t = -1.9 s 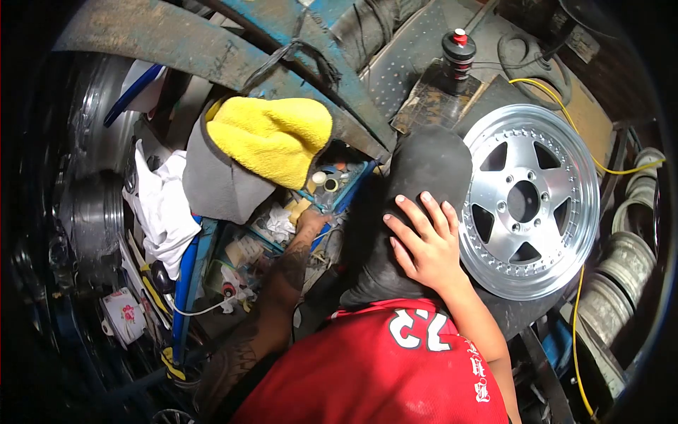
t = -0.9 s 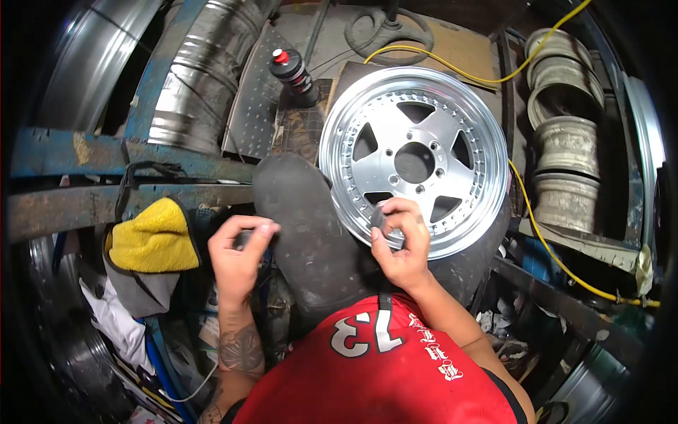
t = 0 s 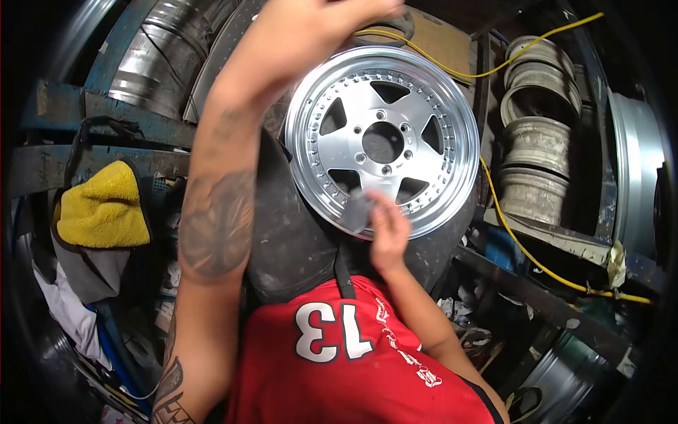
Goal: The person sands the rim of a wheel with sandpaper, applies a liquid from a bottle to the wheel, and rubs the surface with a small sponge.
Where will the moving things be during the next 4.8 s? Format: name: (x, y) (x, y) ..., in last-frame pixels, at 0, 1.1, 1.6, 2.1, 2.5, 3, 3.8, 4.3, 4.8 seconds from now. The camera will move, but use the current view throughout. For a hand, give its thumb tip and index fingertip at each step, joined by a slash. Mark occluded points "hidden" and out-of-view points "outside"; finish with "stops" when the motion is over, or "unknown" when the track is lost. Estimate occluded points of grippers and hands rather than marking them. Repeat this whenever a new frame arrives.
small folded yellow-backed sandpaper: (357, 213) (361, 173) (343, 160) (334, 157) stops
left hand: (394, 2)/(400, 12) outside outside outside (316, 39)/(328, 45) (318, 48)/(328, 53) (316, 43)/(326, 47) (308, 62)/(318, 66) (302, 69)/(311, 72)
right hand: (374, 209)/(367, 191) (351, 174)/(362, 177) (343, 169)/(345, 160) (340, 172)/(334, 156) (341, 176)/(333, 157) (344, 178)/(335, 160) (342, 179)/(333, 164) (340, 173)/(331, 157) (341, 176)/(334, 153)

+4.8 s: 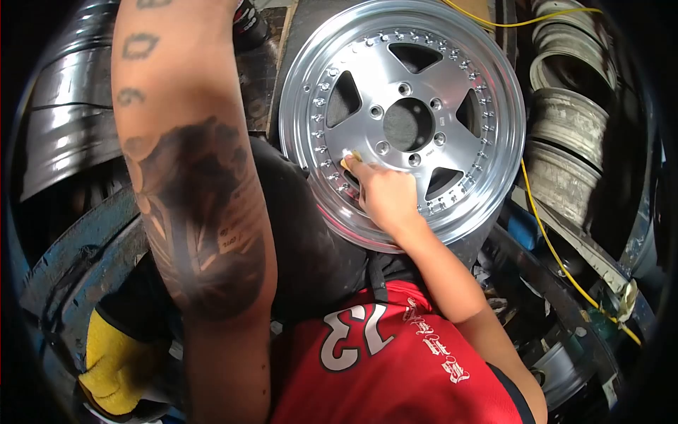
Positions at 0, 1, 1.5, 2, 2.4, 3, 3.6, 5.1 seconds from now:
small folded yellow-backed sandpaper: (350, 161) (344, 160) (350, 162) (349, 166) (379, 134) (351, 157) (349, 161) (365, 152)
left hand: (315, 180)/(331, 140) (294, 161)/(315, 122) (308, 135)/(328, 101) (327, 93)/(343, 69) unknown
right hand: (362, 181)/(350, 152) (361, 180)/(347, 157) (362, 176)/(350, 159) (357, 178)/(349, 157) (371, 151)/(368, 129) (356, 176)/(353, 154) (364, 186)/(350, 155) (362, 178)/(353, 144)

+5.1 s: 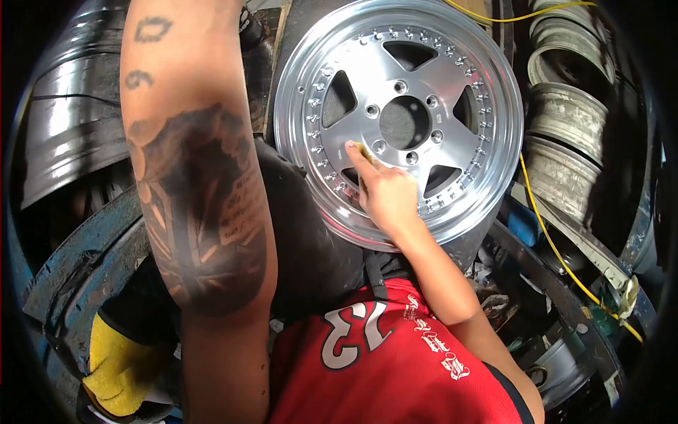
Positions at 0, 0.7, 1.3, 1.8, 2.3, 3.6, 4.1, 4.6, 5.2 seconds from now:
small folded yellow-backed sandpaper: (361, 152) (356, 163) (359, 140) (367, 172) (356, 162) (341, 159) (352, 165) (345, 163) (344, 159)
right hand: (359, 178)/(349, 144) (366, 185)/(350, 162) (359, 163)/(350, 134) (357, 183)/(356, 167) (358, 178)/(362, 168) (355, 175)/(343, 157) (358, 183)/(348, 161) (357, 182)/(344, 160) (361, 185)/(349, 157)

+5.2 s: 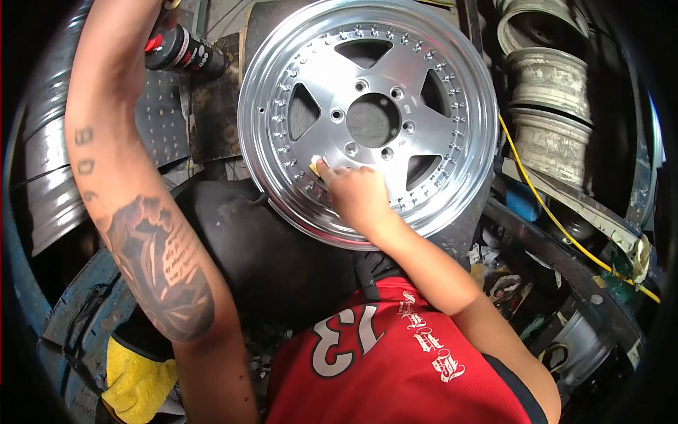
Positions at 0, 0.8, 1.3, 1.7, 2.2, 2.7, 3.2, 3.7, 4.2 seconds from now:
small folded yellow-backed sandpaper: (318, 167) (343, 174) (315, 165) (317, 166) (345, 180) (440, 271) (470, 230) (487, 200) (427, 210)
right hand: (338, 190)/(322, 165) (343, 191)/(353, 186) (336, 190)/(315, 166) (331, 193)/(315, 163) (357, 200)/(345, 183) (435, 283)/(438, 280) (461, 243)/(461, 240) (480, 212)/(481, 207) (428, 229)/(430, 222)

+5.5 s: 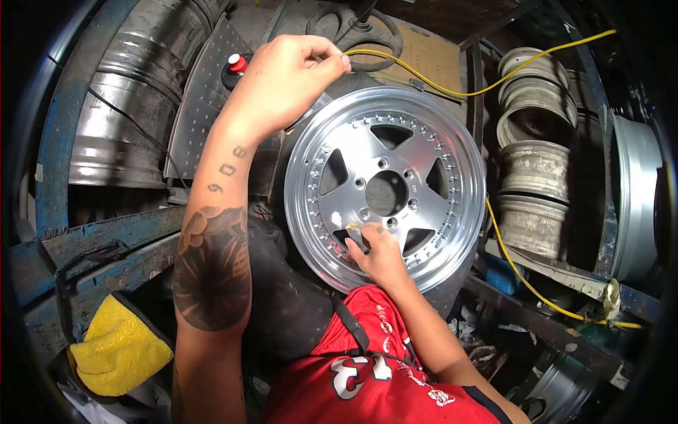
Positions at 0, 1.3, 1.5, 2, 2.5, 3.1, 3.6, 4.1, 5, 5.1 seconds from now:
small folded yellow-backed sandpaper: (355, 231) (346, 213) (346, 214) (345, 210) (346, 213) (347, 212) (371, 218) (359, 208) (351, 206) (353, 210)
larger gray sandpaper piece: (314, 108) (294, 89) (307, 99) (306, 101) (308, 100) (317, 104) (304, 86) (307, 80) (325, 97) (324, 96)
left hand: (342, 62)/(335, 71) (317, 38)/(321, 50) (332, 47)/(333, 54) (328, 48)/(330, 57) (338, 52)/(337, 60) (343, 56)/(343, 69) (332, 44)/(337, 53) (336, 33)/(348, 46) (361, 51)/(368, 61) (357, 51)/(366, 57)
right hand: (350, 240)/(357, 230) (353, 230)/(347, 216) (355, 231)/(347, 212) (354, 231)/(347, 208) (357, 235)/(348, 211) (350, 225)/(349, 221) (378, 213)/(362, 213) (356, 220)/(353, 209) (349, 221)/(346, 213) (350, 222)/(348, 212)

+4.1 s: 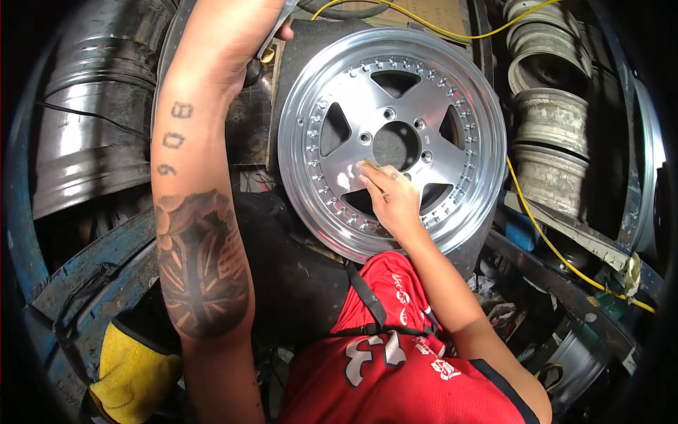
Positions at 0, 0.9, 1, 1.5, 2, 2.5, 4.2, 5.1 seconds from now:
small folded yellow-backed sandpaper: (367, 167) (357, 165) (361, 170) (356, 173) (349, 172) (352, 171) (453, 195) (380, 181)
larger gray sandpaper piece: (278, 25) (303, 41) (302, 40) (294, 46) (302, 42) (296, 41) hidden (283, 1)
right hand: (365, 181)/(359, 169) (357, 182)/(353, 173) (358, 184)/(355, 172) (363, 187)/(353, 176) (365, 187)/(351, 170) (363, 187)/(354, 176) (448, 206)/(448, 197) (372, 194)/(372, 184)

